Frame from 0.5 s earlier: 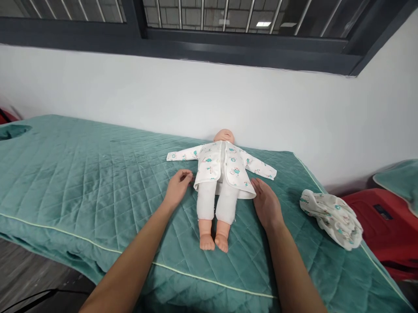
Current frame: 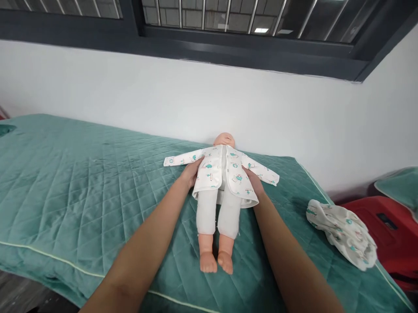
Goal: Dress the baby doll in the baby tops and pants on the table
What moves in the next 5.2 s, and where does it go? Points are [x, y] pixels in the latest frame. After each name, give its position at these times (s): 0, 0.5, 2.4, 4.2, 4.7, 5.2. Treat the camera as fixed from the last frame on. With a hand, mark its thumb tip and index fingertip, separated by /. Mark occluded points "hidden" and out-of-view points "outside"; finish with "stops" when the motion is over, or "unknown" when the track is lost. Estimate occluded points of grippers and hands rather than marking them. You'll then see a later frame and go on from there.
white printed baby pants: [344, 231] [344, 231] [344, 231] [344, 231] [318, 215] [249, 246]
left hand: [207, 157]/[211, 159] [201, 151]/[205, 152] [169, 151]/[169, 148] [199, 191]/[198, 181] [195, 194]/[195, 183] [241, 265]/[250, 212]

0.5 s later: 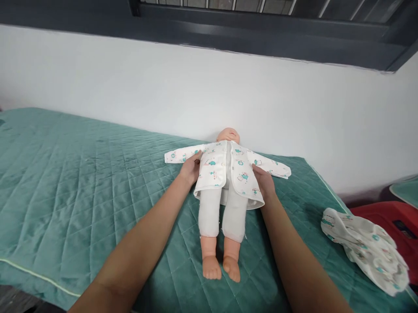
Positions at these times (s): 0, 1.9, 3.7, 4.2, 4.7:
white printed baby pants: [367, 248] [367, 248] [367, 248] [340, 230] outside
left hand: [202, 150]/[207, 151] [168, 150]/[167, 147] [200, 196]/[199, 184] [195, 202]/[196, 189] outside/[283, 265]

